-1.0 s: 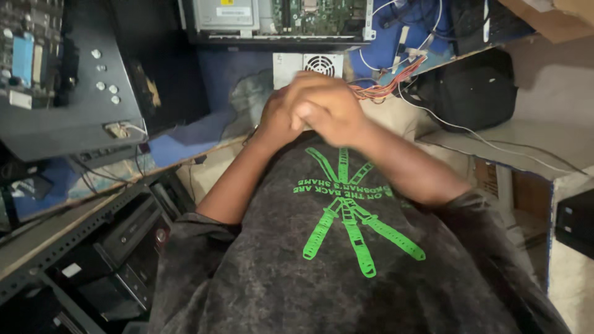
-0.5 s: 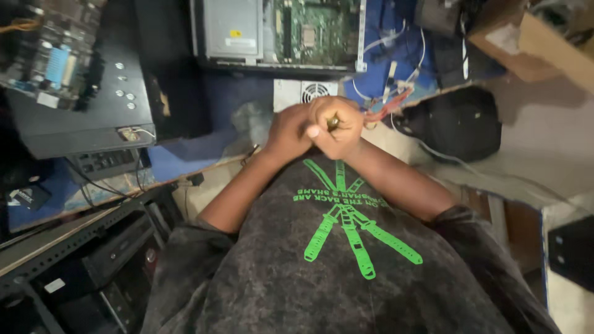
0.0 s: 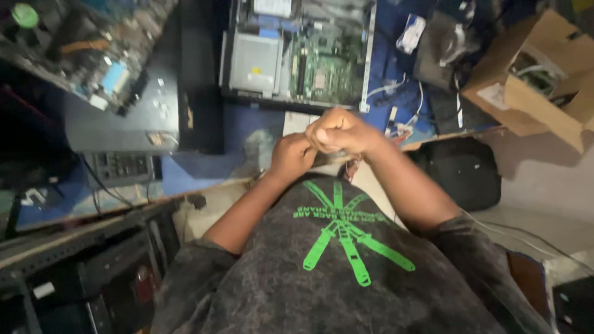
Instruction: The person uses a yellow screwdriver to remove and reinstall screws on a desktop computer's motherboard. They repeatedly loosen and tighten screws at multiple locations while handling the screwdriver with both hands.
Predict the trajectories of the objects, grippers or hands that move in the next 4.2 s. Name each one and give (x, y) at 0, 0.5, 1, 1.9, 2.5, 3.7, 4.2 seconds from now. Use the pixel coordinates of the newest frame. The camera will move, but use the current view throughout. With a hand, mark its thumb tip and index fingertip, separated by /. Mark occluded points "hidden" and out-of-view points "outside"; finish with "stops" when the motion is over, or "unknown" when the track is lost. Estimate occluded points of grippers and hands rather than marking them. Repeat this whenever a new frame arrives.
right hand: (319, 133)/(337, 145) (308, 138)/(318, 133) (312, 132)/(321, 150) (319, 123)/(322, 141) (326, 128)/(333, 151) (327, 135)/(327, 156) (340, 139)/(326, 158)

